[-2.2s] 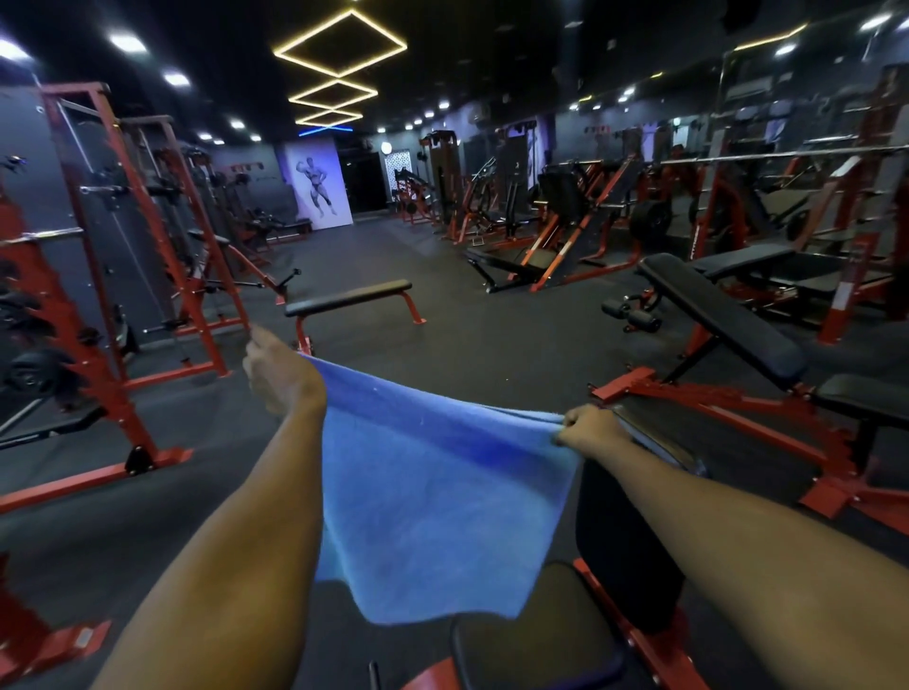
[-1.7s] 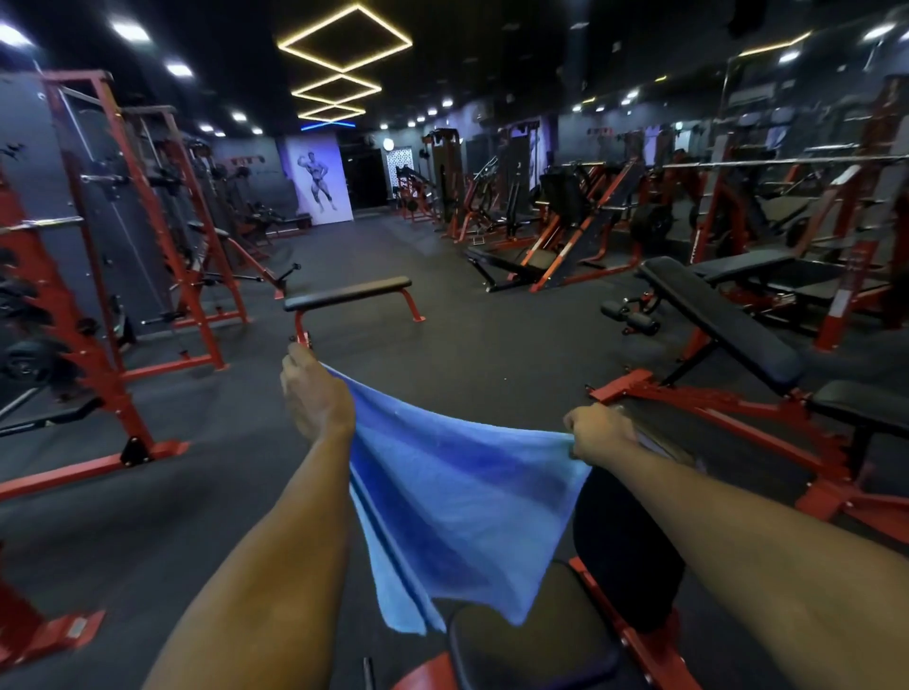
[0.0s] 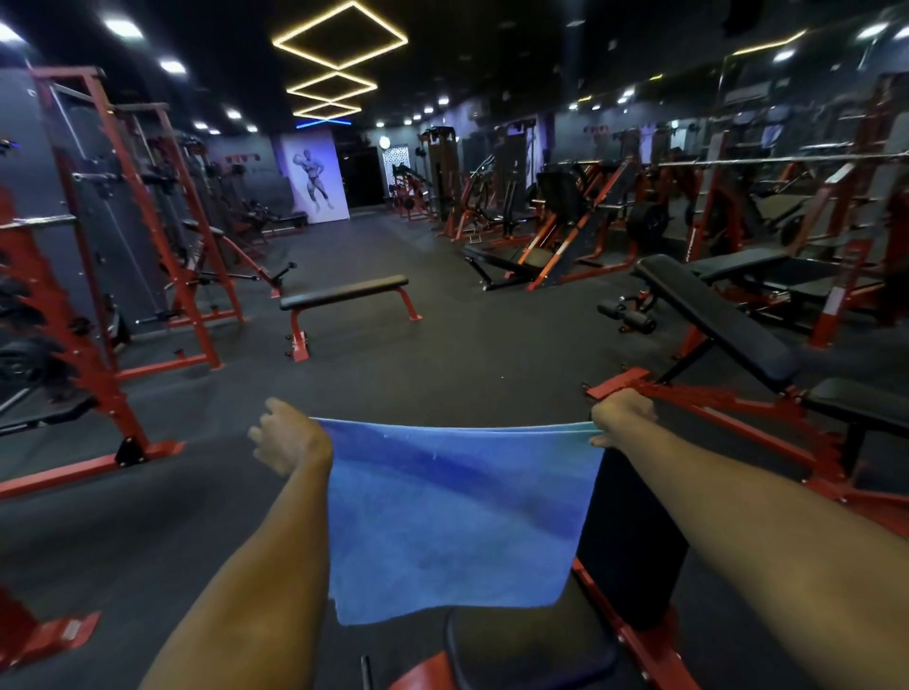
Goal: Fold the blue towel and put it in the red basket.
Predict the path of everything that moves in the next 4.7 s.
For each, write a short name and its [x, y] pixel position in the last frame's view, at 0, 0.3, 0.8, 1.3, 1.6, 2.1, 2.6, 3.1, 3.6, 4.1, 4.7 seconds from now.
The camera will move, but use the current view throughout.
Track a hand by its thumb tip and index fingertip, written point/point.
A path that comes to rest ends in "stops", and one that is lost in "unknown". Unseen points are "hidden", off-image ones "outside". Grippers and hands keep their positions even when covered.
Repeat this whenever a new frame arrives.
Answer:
blue towel: [457, 515] [454, 505] [467, 497] [461, 535] [464, 512] [501, 527] [518, 465] [521, 638] [518, 663] [521, 523] [519, 534]
left hand: [283, 430]/[276, 418] [277, 411]/[264, 391] [303, 372]/[292, 363] [450, 392]/[442, 372] [436, 395]/[437, 368] [425, 419]/[425, 420] [450, 443]/[447, 445] [469, 609]/[462, 628] [484, 624]/[479, 619] [476, 478]/[474, 483] [468, 524]/[460, 534]
right hand: [594, 417]/[605, 406] [580, 404]/[596, 405] [580, 372]/[592, 376] [458, 396]/[462, 400] [471, 394]/[471, 393] [563, 404]/[561, 401] [596, 443]/[587, 440] [603, 647]/[588, 636] [565, 640]/[568, 638] [574, 477]/[575, 480] [589, 541]/[594, 543]

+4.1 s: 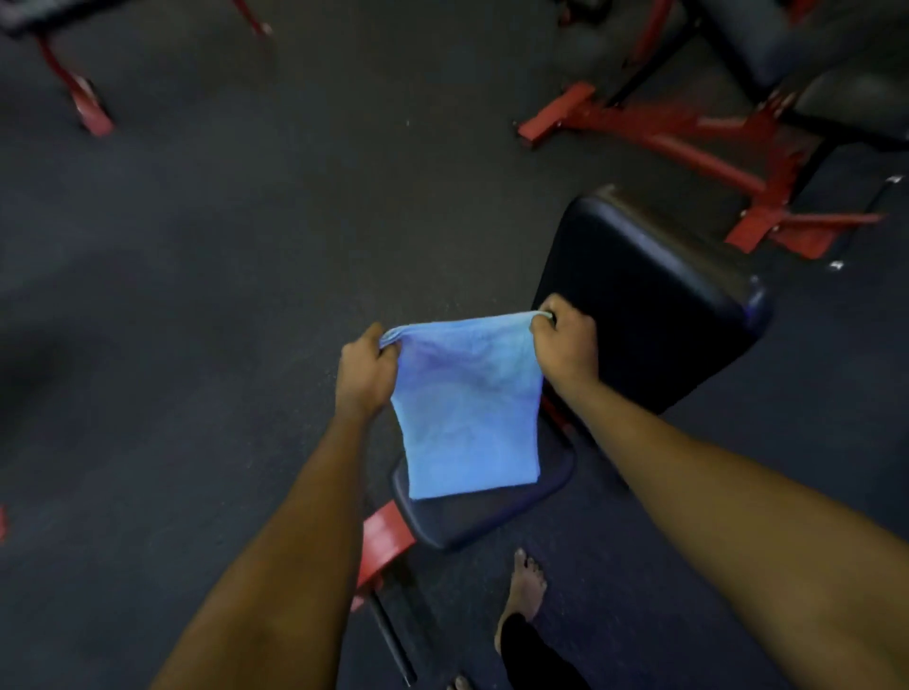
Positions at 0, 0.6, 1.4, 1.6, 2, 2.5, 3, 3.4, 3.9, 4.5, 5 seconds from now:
blue towel: [469, 405] [472, 458] [467, 455] [468, 459] [468, 427] [740, 548] outside outside outside outside outside
left hand: [391, 348]/[388, 358] [388, 459]/[378, 474] [425, 415]/[402, 409] [424, 440]/[400, 439] [411, 428]/[407, 409] [615, 393]/[621, 368] outside outside outside outside outside
right hand: [542, 324]/[544, 327] [582, 452]/[586, 445] [508, 408]/[521, 395] [498, 439]/[521, 433] [520, 438]/[523, 436] [860, 604]/[870, 583] outside unknown

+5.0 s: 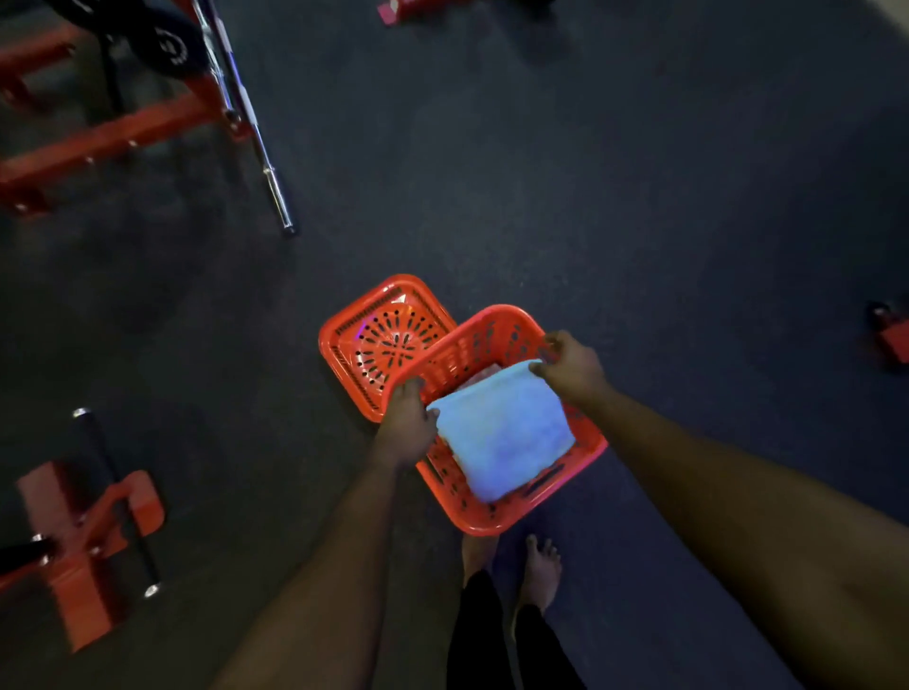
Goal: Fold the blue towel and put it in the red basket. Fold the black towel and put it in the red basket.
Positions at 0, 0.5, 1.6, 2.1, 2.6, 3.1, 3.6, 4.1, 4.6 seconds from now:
blue towel: [501, 430] [521, 477] hidden hidden hidden hidden hidden hidden hidden
left hand: [434, 414]/[421, 387] [599, 337]/[595, 313] unknown
right hand: [531, 371]/[544, 346] [778, 361]/[779, 356] unknown

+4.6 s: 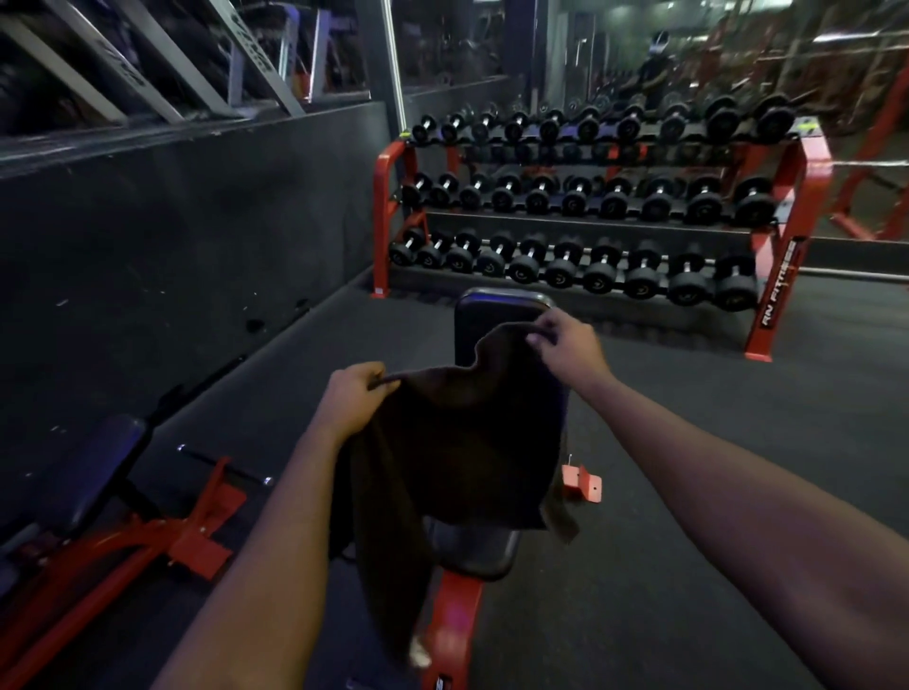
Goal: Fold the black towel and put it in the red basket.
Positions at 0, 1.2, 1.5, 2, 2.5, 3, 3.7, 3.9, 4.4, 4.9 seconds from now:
black towel: [447, 455] [500, 396] [499, 417] [474, 474] [464, 468] [490, 479] [453, 493] [463, 489] [475, 460] [435, 429]
left hand: [395, 385]/[382, 397] [397, 366]/[384, 376] [355, 402]/[358, 398] [457, 390]/[456, 385] [430, 381]/[440, 380] [448, 376]/[459, 342] [451, 353]/[450, 319] [460, 373]/[451, 354] [446, 346]/[448, 344] [390, 297]/[394, 297]
right hand: [531, 341]/[534, 331] [630, 286]/[628, 287] [623, 315]/[621, 315] [499, 402]/[491, 398] [495, 356]/[494, 348] [469, 369]/[465, 353] [456, 373]/[461, 370] [459, 362]/[461, 362] [459, 386]/[469, 371] [472, 444]/[474, 439]

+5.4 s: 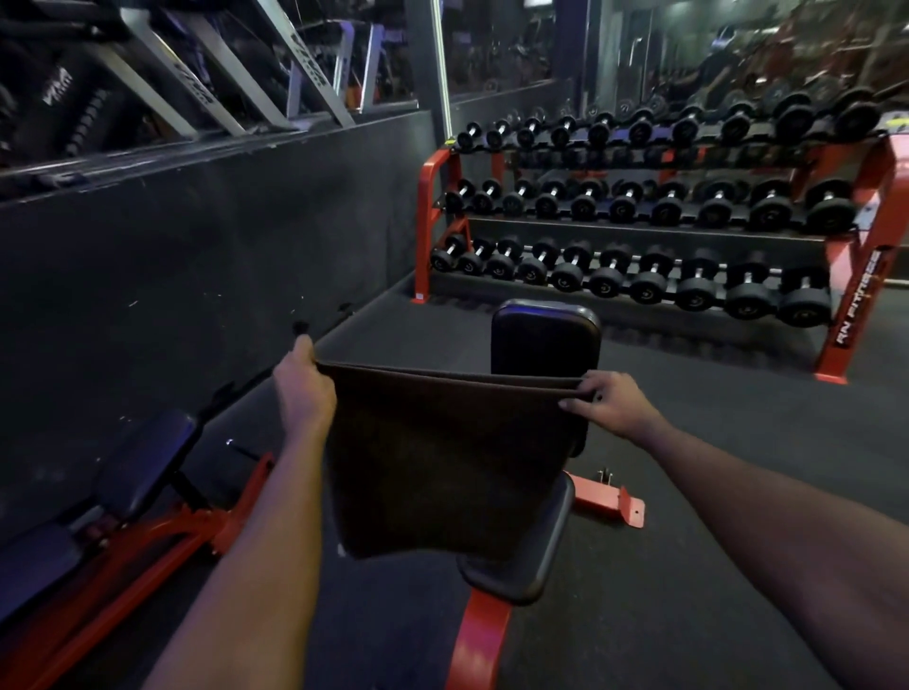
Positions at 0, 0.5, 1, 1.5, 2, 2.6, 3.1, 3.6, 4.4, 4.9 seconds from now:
black towel: [447, 458] [461, 439] [418, 470] [437, 445] [462, 460] [464, 483] [475, 443] [485, 398] [509, 503] [509, 538]
left hand: [300, 384]/[312, 370] [302, 362]/[304, 350] [412, 352]/[431, 355] [290, 359]/[309, 351] [299, 382]/[316, 374] [432, 372]/[443, 358] [408, 403]/[413, 388] [444, 348]/[431, 341] [469, 490]/[469, 487] [484, 528]/[467, 534]
right hand: [559, 403]/[578, 410] [610, 321]/[614, 316] [437, 438]/[449, 427] [517, 418]/[525, 421] [560, 345]/[552, 351] [452, 400]/[460, 394] [495, 360]/[489, 359] [553, 337]/[543, 330] [557, 495]/[550, 491] [527, 523]/[550, 516]

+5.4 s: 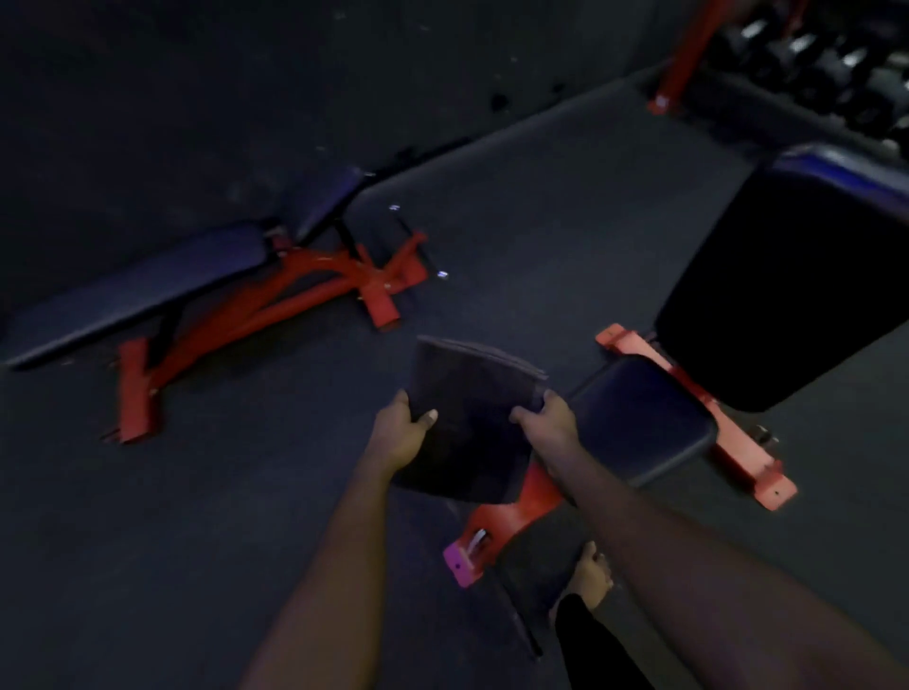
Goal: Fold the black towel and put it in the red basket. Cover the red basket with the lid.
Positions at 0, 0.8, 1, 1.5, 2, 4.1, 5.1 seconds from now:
black towel: [469, 421] outside outside outside outside outside hidden
left hand: [433, 413]/[418, 407] outside outside outside outside outside outside
right hand: [508, 416]/[525, 414] outside outside outside outside outside outside

